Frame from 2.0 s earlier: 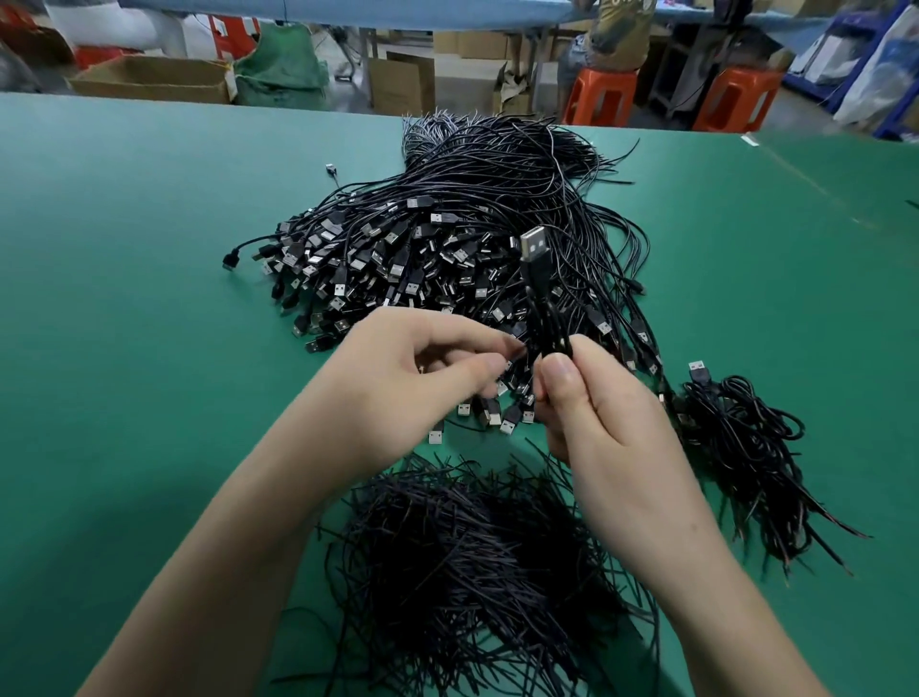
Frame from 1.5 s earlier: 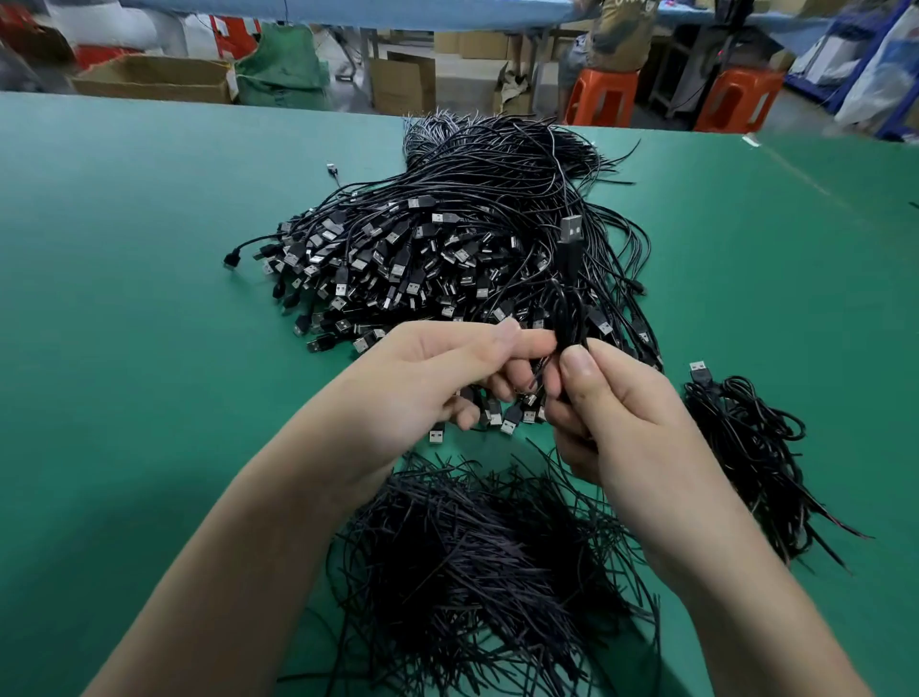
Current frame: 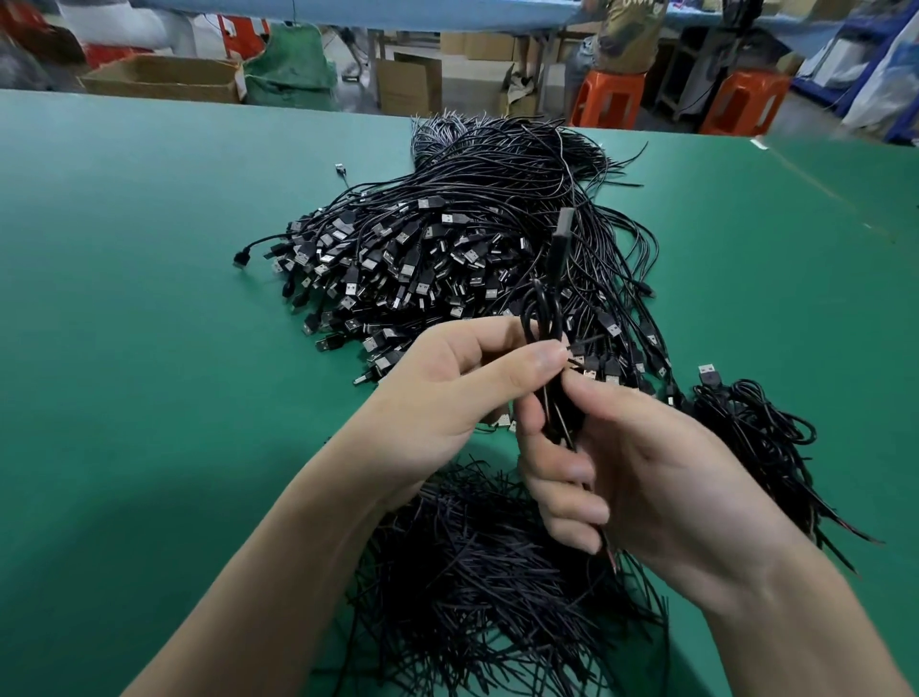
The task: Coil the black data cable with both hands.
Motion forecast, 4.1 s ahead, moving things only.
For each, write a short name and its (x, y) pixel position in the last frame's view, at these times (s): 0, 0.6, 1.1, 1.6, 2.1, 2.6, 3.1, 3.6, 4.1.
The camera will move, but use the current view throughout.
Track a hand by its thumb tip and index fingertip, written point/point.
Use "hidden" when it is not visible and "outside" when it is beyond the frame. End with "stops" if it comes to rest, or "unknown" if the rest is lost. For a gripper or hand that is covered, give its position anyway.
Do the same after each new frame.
black USB data cable: (553, 366) (561, 397) (612, 355) (605, 356) (590, 383) (601, 361) (584, 376) (604, 350) (592, 393)
black twist tie: (561, 366) (565, 371) (616, 351) hidden hidden hidden hidden hidden hidden
left hand: (551, 352)/(560, 389) (566, 387)/(563, 423) (562, 348)/(603, 344) (581, 377)/(606, 334) (581, 373)/(581, 367) (583, 385)/(609, 347) (583, 374)/(565, 352) (576, 372)/(606, 339) (523, 360)/(578, 366)
right hand: (548, 375)/(514, 431) (568, 366)/(579, 379) (630, 332)/(629, 359) (603, 344)/(619, 368) (614, 332)/(614, 360) (619, 345)/(624, 363) (601, 331)/(608, 372) (617, 348)/(621, 363) (596, 341)/(582, 366)

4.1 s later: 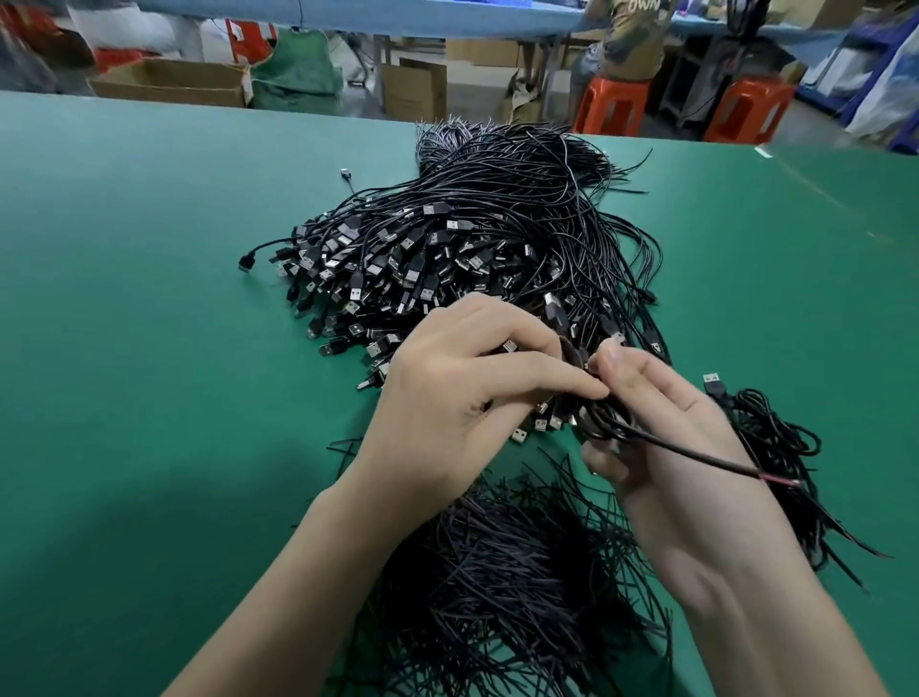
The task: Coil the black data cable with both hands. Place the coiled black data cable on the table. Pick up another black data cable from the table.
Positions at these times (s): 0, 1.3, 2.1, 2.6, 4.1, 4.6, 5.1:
black USB data cable: hidden (528, 279) (605, 351) (513, 392) (646, 402) (565, 390) (646, 425)
left hand: (527, 367)/(582, 375) (519, 279)/(520, 294) (519, 437)/(547, 381) (485, 330)/(524, 321) (574, 416)/(601, 418) (555, 359)/(526, 400) (571, 416)/(590, 454)
right hand: (600, 350)/(586, 375) (677, 330)/(615, 360) (615, 349)/(634, 391) (505, 424)/(567, 542) (744, 300)/(689, 301) (583, 352)/(540, 441) (674, 313)/(637, 325)

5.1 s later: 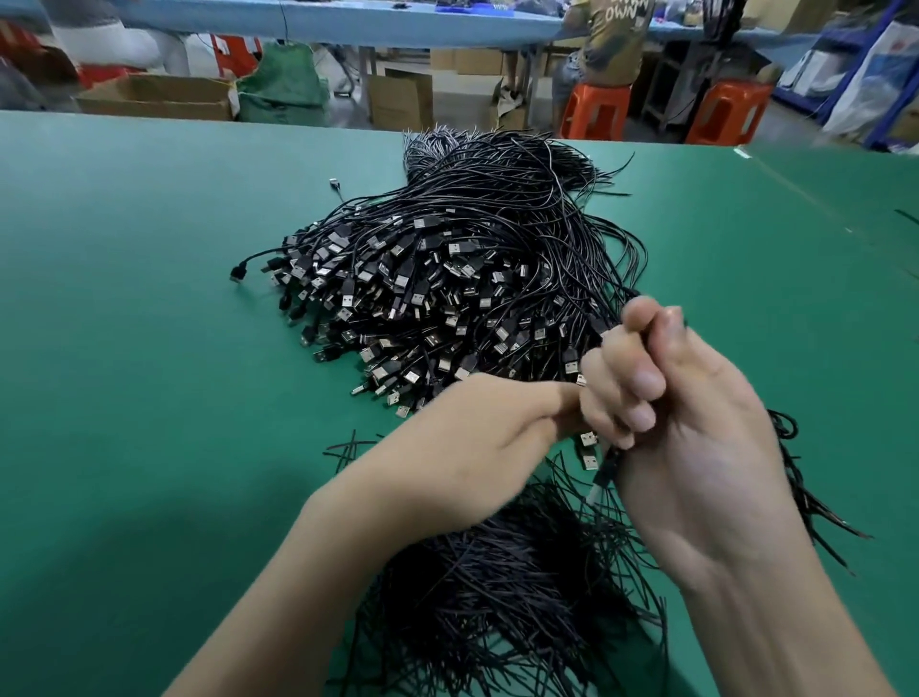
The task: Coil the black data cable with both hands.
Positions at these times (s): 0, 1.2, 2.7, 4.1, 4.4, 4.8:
black USB data cable: (632, 417) (537, 424) (538, 377) (478, 452) (543, 408) (553, 370)
left hand: (561, 412)/(581, 448) (549, 372)/(534, 392) (539, 365)/(559, 374) (494, 442)/(471, 484) (523, 385)/(503, 445) (552, 340)/(569, 426)
right hand: (654, 308)/(618, 321) (521, 399)/(481, 453) (543, 360)/(541, 435) (477, 449)/(479, 460) (526, 420)/(535, 368) (563, 360)/(528, 387)

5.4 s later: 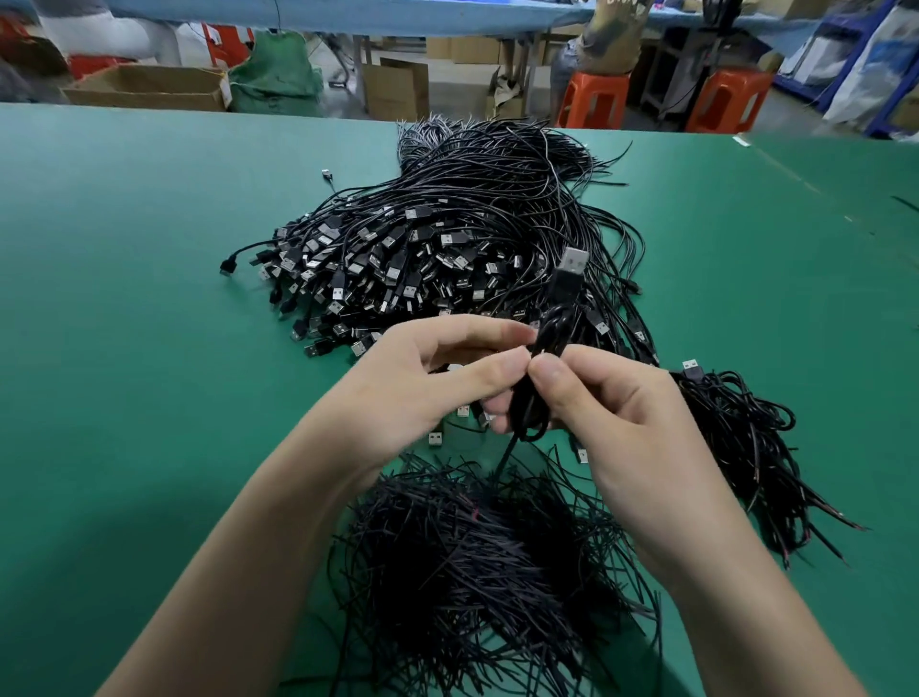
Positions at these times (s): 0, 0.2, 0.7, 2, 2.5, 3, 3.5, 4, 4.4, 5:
black USB data cable: (536, 374) (529, 392) (534, 403) (577, 341) (578, 336) (554, 347) (563, 348) (559, 355) (560, 356) (552, 363)
black twist tie: hidden hidden hidden hidden (490, 489) (519, 357) (541, 349) (562, 377) (570, 374) (552, 363)
left hand: (526, 358)/(535, 345) (514, 381)/(546, 367) (528, 385)/(559, 386) (507, 504)/(506, 498) (493, 470)/(476, 479) (502, 357)/(533, 351) (516, 349)/(550, 338) (541, 362)/(547, 365) (549, 357)/(545, 400) (537, 349)/(578, 356)
right hand: (539, 358)/(504, 400) (526, 384)/(499, 429) (518, 392)/(505, 468) (580, 348)/(576, 406) (575, 350)/(574, 406) (552, 359)/(551, 415) (559, 346)/(552, 409) (553, 355)/(547, 420) (557, 361)/(547, 424) (544, 367)/(548, 436)

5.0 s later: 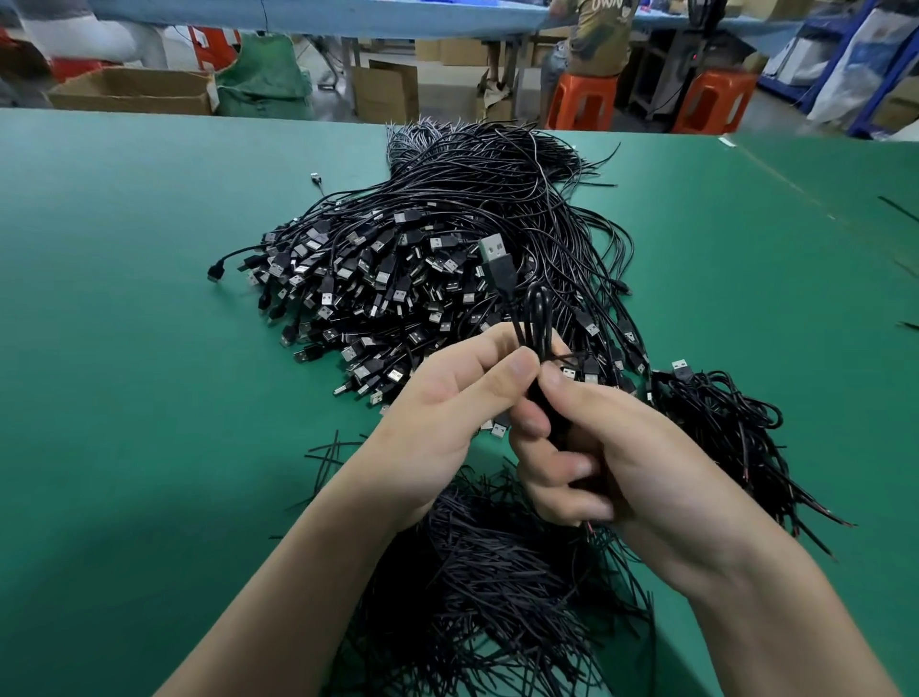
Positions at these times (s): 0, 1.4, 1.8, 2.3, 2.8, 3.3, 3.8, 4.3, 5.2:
black USB data cable: (541, 366) (527, 388) (543, 388) (567, 373) (560, 355) (552, 382) (560, 363) (560, 376) (552, 375)
black twist tie: (541, 366) (542, 374) (552, 368) hidden hidden hidden (563, 365) hidden hidden
left hand: (526, 353)/(568, 359) (532, 358)/(542, 406) (542, 366)/(563, 395) (533, 352)/(574, 343) (556, 372)/(567, 305) (551, 362)/(562, 357) (564, 395)/(575, 323) (533, 377)/(566, 352) (539, 392)/(571, 347)
right hand: (533, 370)/(539, 440) (541, 371)/(556, 373) (560, 355)/(571, 377) (591, 342)/(599, 363) (584, 342)/(587, 370) (572, 340)/(576, 372) (585, 340)/(586, 368) (556, 367)/(560, 368) (567, 371)/(570, 370)

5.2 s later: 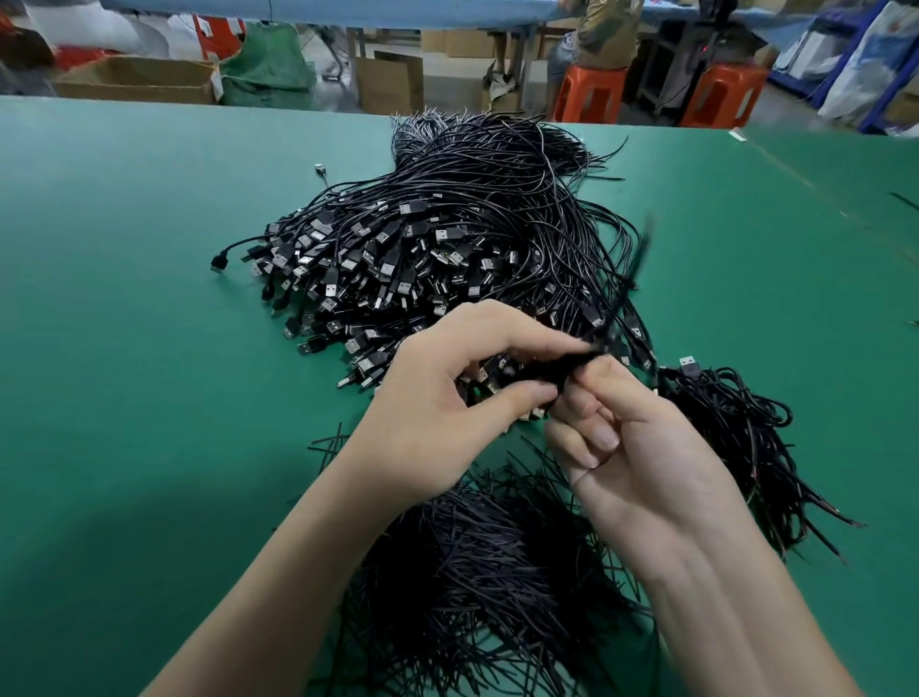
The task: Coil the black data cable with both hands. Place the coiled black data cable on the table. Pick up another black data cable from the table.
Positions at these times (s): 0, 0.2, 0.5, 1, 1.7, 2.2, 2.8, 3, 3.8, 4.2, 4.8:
black USB data cable: (560, 369) (570, 372) (576, 402) (654, 377) (698, 393) (732, 406) (732, 406) (732, 406) (732, 406) (732, 406) hidden
black USB data cable: hidden hidden hidden hidden (476, 237) (577, 340) (553, 322) (553, 352) (676, 389) (566, 380) (661, 309)
left hand: (545, 387)/(579, 342) (550, 376)/(574, 355) (521, 378)/(573, 391) (531, 379)/(576, 366) (475, 245)/(468, 234) (587, 413)/(588, 425) (504, 356)/(544, 315) (524, 363)/(540, 361) (610, 416)/(600, 459) (529, 308)/(493, 351) (589, 399)/(547, 434)
right hand: (574, 366)/(578, 365) (558, 374)/(571, 372) (559, 358)/(581, 389) (636, 347)/(637, 334) (618, 365)/(632, 329) (611, 319)/(528, 373) (553, 336)/(554, 404) (515, 362)/(540, 476) (721, 279)/(637, 262) (589, 326)/(526, 448) (639, 313)/(575, 340)

